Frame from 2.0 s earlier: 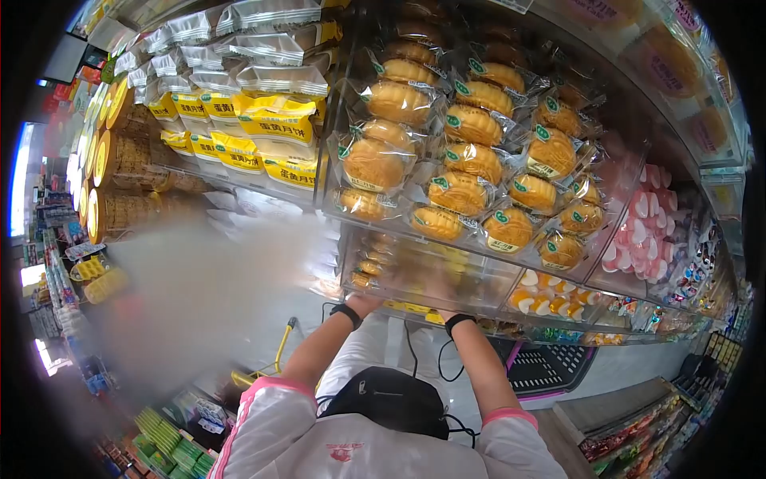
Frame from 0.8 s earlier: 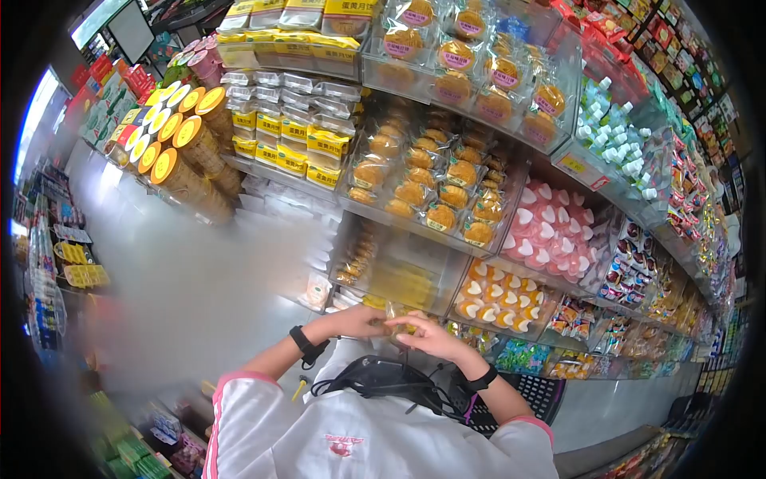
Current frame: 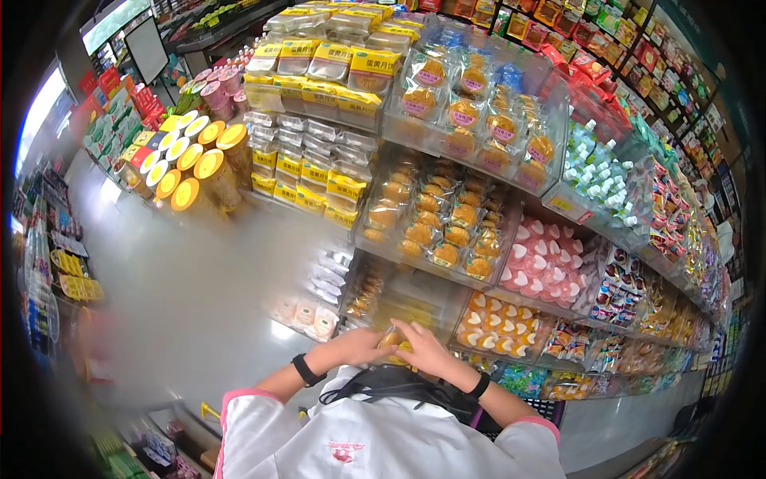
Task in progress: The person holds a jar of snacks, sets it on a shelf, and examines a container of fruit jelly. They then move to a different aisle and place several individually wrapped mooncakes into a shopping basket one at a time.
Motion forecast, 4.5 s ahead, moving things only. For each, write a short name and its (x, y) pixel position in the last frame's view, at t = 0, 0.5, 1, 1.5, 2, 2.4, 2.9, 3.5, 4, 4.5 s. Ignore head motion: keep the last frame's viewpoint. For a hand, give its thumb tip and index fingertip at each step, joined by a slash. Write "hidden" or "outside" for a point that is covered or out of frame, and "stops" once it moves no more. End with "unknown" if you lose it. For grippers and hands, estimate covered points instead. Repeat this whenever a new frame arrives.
clear-wrapped golden mooncake: (393, 340) (385, 322) (368, 307) (417, 287) (415, 287) (414, 288) (412, 289) (409, 286) hidden hidden
clear-wrapped golden mooncake: hidden hidden (351, 296) (323, 298) (327, 302) (330, 306) (397, 291) hidden hidden hidden
left hand: (394, 349)/(380, 345) (377, 333)/(376, 319) (352, 308)/(357, 300) (320, 302)/(326, 297) (309, 309)/(315, 301) (327, 313)/(334, 306) (395, 298)/(400, 289) (403, 278)/(410, 275) (393, 277)/(399, 271) (385, 273)/(390, 268)
right hand: (397, 351)/(395, 321) (388, 329)/(384, 313) (370, 317)/(371, 302) (415, 283)/(422, 279) (404, 276)/(409, 274) (405, 286)/(408, 275) (421, 295)/(425, 288) (414, 288)/(416, 284) (398, 279)/(401, 272) (405, 288)/(410, 280)

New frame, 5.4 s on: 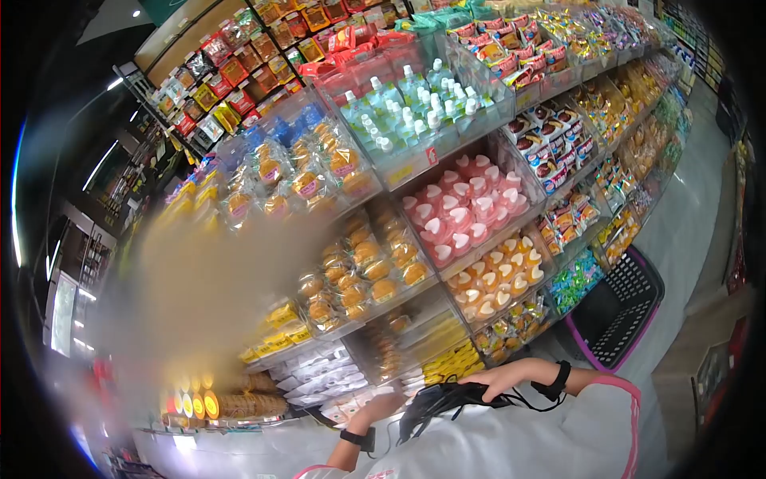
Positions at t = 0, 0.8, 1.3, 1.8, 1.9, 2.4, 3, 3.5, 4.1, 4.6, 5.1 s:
left hand: (403, 406)/(403, 401) (471, 432)/(473, 428) (463, 446)/(464, 442) outside/(448, 472) outside/(443, 471) (433, 466)/(441, 457) (429, 443)/(424, 441) (489, 369)/(484, 370) (505, 330)/(502, 317) (511, 321)/(510, 314) (464, 386)/(457, 385)
right hand: (483, 401)/(460, 384) (524, 411)/(513, 400) (523, 443)/(508, 437) outside outside (483, 474)/(467, 464) (534, 417)/(533, 392) (550, 349)/(549, 340) (518, 311)/(520, 305) (525, 306)/(524, 303) (536, 321)/(539, 311)

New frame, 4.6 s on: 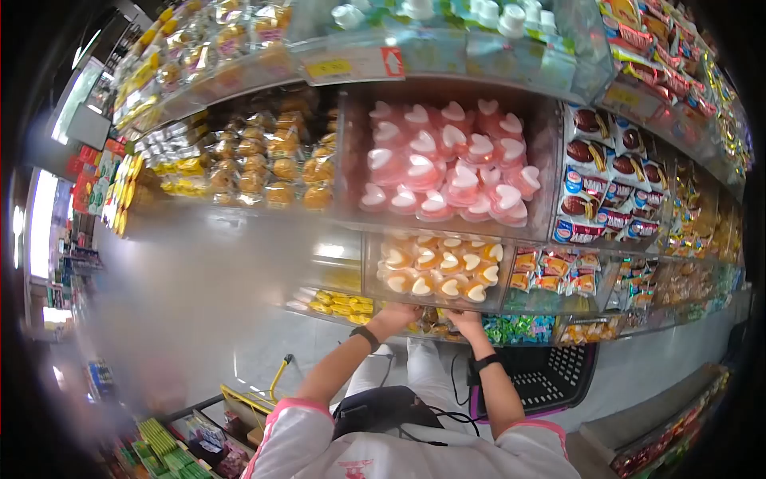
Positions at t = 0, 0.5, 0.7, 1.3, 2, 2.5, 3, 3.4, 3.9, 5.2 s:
clear-wrapped golden mooncake: (444, 314) (434, 332) (384, 331) (308, 248) (310, 234) (313, 234) (316, 233) (314, 231) (305, 230) hidden
clear-wrapped golden mooncake: hidden (318, 333) (294, 351) (260, 308) (247, 302) (250, 307) (252, 309) (251, 266) hidden (320, 239)
left hand: (417, 313)/(423, 306) (318, 341)/(313, 333) (295, 354)/(288, 348) (258, 314)/(253, 309) (242, 306)/(239, 301) (247, 309)/(244, 305) (247, 313)/(245, 304) (243, 274)/(241, 260) (296, 239)/(305, 228) (298, 243)/(302, 237)
right hand: (445, 310)/(448, 305) (434, 339)/(448, 332) (383, 345)/(396, 333) (305, 255)/(314, 246) (306, 239)/(322, 216) (306, 238)/(321, 218) (310, 235)/(324, 230) (308, 230)/(320, 223) (297, 224)/(313, 221) (325, 247)/(338, 231)

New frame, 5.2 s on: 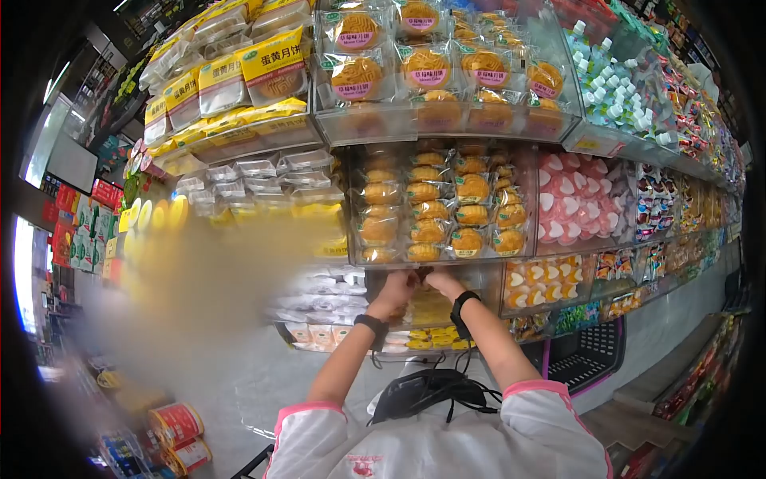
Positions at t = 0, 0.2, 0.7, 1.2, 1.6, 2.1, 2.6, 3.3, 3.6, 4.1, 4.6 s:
clear-wrapped golden mooncake: hidden hidden hidden hidden hidden hidden hidden hidden hidden (495, 333) (431, 351)
left hand: (415, 286)/(417, 279) (407, 278)/(409, 269) (408, 277)/(411, 272) (404, 283)/(405, 271) (414, 296)/(422, 284) (391, 343)/(389, 331) (460, 354)/(457, 346) (491, 330)/(488, 324) (487, 329)/(485, 327) (496, 340)/(491, 325) (440, 362)/(422, 345)
right hand: (422, 284)/(425, 267) (422, 282)/(423, 270) (433, 283)/(431, 283) (428, 283)/(429, 283) (433, 278)/(433, 280) (480, 299)/(481, 297) (544, 334)/(544, 334) (542, 340)/(543, 331) (539, 336)/(536, 324) (538, 337)/(535, 329) (538, 336)/(540, 324)

